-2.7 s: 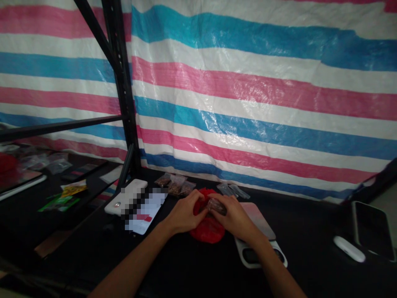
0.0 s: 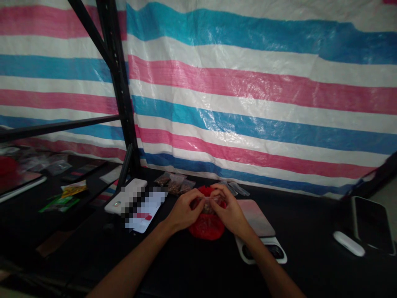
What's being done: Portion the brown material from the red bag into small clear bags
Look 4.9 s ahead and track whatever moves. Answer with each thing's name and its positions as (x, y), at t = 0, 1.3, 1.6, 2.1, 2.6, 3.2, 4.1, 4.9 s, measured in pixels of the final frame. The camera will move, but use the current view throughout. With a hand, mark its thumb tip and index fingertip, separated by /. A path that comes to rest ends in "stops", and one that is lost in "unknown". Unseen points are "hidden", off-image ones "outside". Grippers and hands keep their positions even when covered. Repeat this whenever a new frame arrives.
small clear bag of brown material: (208, 204) (241, 200) (247, 215) (247, 215) (248, 215) (213, 202) (205, 212) (205, 209)
left hand: (205, 200)/(206, 204) (199, 196)/(205, 197) (199, 196)/(204, 198) (197, 193)/(202, 198) (196, 192)/(201, 198) (207, 196)/(207, 202) (210, 202)/(205, 208) (208, 205)/(203, 210)
right hand: (209, 200)/(210, 189) (240, 190)/(236, 185) (247, 196)/(239, 190) (248, 200)/(242, 195) (244, 207)/(243, 201) (218, 194)/(218, 192) (205, 208)/(205, 215) (210, 207)/(213, 212)

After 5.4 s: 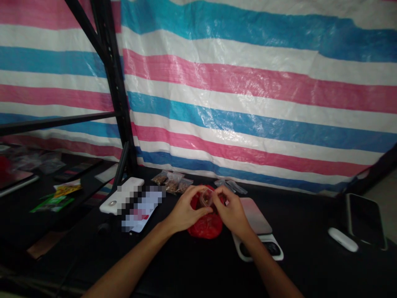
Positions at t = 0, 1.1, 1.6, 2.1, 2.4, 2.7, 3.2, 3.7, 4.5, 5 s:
small clear bag of brown material: (205, 199) (193, 198) (189, 194) (192, 194) (196, 201) (196, 201) (189, 192) (196, 203) (232, 193) (245, 209)
small clear scoop cup: hidden (205, 208) (207, 206) (213, 198) (204, 198) (202, 199) (210, 197) (206, 200) (200, 206) (200, 206)
left hand: (212, 209)/(208, 190) (195, 208)/(196, 196) (197, 206)/(197, 193) (200, 200)/(199, 193) (204, 204)/(205, 197) (206, 204)/(205, 198) (200, 191)/(197, 190) (198, 187)/(203, 186) (189, 183)/(196, 182) (198, 192)/(200, 189)
right hand: (211, 192)/(212, 200) (211, 210)/(199, 201) (212, 213)/(202, 196) (210, 201)/(206, 187) (207, 201)/(200, 195) (206, 201)/(196, 193) (209, 199)/(204, 188) (205, 198)/(203, 190) (235, 195)/(229, 189) (249, 195)/(243, 194)

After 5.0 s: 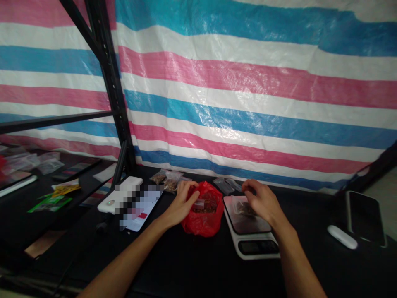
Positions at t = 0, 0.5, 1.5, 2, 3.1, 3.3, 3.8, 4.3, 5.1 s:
small clear bag of brown material: (243, 208) (243, 208) (208, 197) (201, 197) (202, 200) stops
left hand: (197, 191)/(199, 188) (192, 186)/(197, 188) (208, 199)/(209, 194) (197, 187)/(200, 196) (202, 191)/(203, 193) (202, 191)/(203, 194) (203, 192)/(204, 195) (202, 192)/(204, 195) (205, 195)/(204, 199)
right hand: (249, 193)/(242, 192) (249, 205)/(235, 193) (208, 194)/(210, 179) (211, 189)/(208, 192) (206, 194)/(206, 196) (206, 193)/(206, 195) (208, 192)/(208, 195) (208, 192)/(208, 195) (207, 193)/(206, 199)

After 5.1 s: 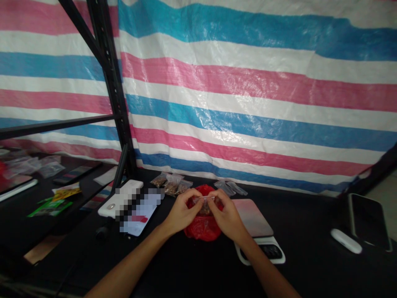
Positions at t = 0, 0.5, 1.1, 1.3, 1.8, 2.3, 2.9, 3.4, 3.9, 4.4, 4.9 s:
small clear bag of brown material: (205, 204) (205, 206) (208, 202) (232, 195) (246, 215) (243, 211) (239, 190) (207, 198) (199, 199) (179, 188) (188, 189)
red plastic bag: (203, 219) (203, 219) (203, 219) (203, 219) (203, 219) (203, 219) (209, 219) (207, 226) stops
left hand: (205, 198)/(205, 202) (205, 199)/(204, 201) (201, 194)/(200, 196) (194, 187)/(198, 190) (192, 188)/(198, 194) (199, 196)/(202, 195) (204, 201)/(207, 208) (205, 210)/(208, 217) (198, 195)/(198, 192) (182, 187)/(181, 185) (199, 203)/(203, 205)
right hand: (208, 197)/(207, 202) (206, 199)/(205, 202) (215, 191)/(213, 194) (236, 183)/(230, 183) (240, 190)/(240, 193) (238, 212)/(239, 201) (235, 195)/(240, 191) (209, 197)/(207, 189) (207, 208)/(202, 205) (209, 206)/(209, 205) (222, 194)/(221, 198)

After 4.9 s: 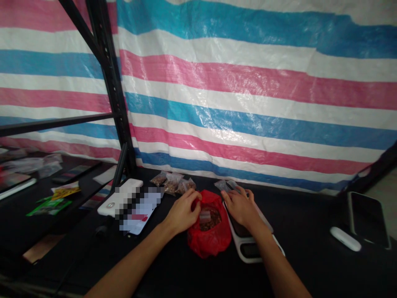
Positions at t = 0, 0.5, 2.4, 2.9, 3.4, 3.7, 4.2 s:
empty small clear bag: (221, 185) (193, 183) (232, 180) (235, 181) (233, 181) (212, 186) (191, 179)
left hand: (198, 201)/(203, 203) (197, 185)/(198, 182) unknown
right hand: (222, 192)/(221, 197) (201, 203)/(193, 198) (238, 183)/(237, 175) (240, 183)/(239, 175) (237, 181)/(240, 175) (220, 187)/(223, 185) (224, 208)/(218, 194)

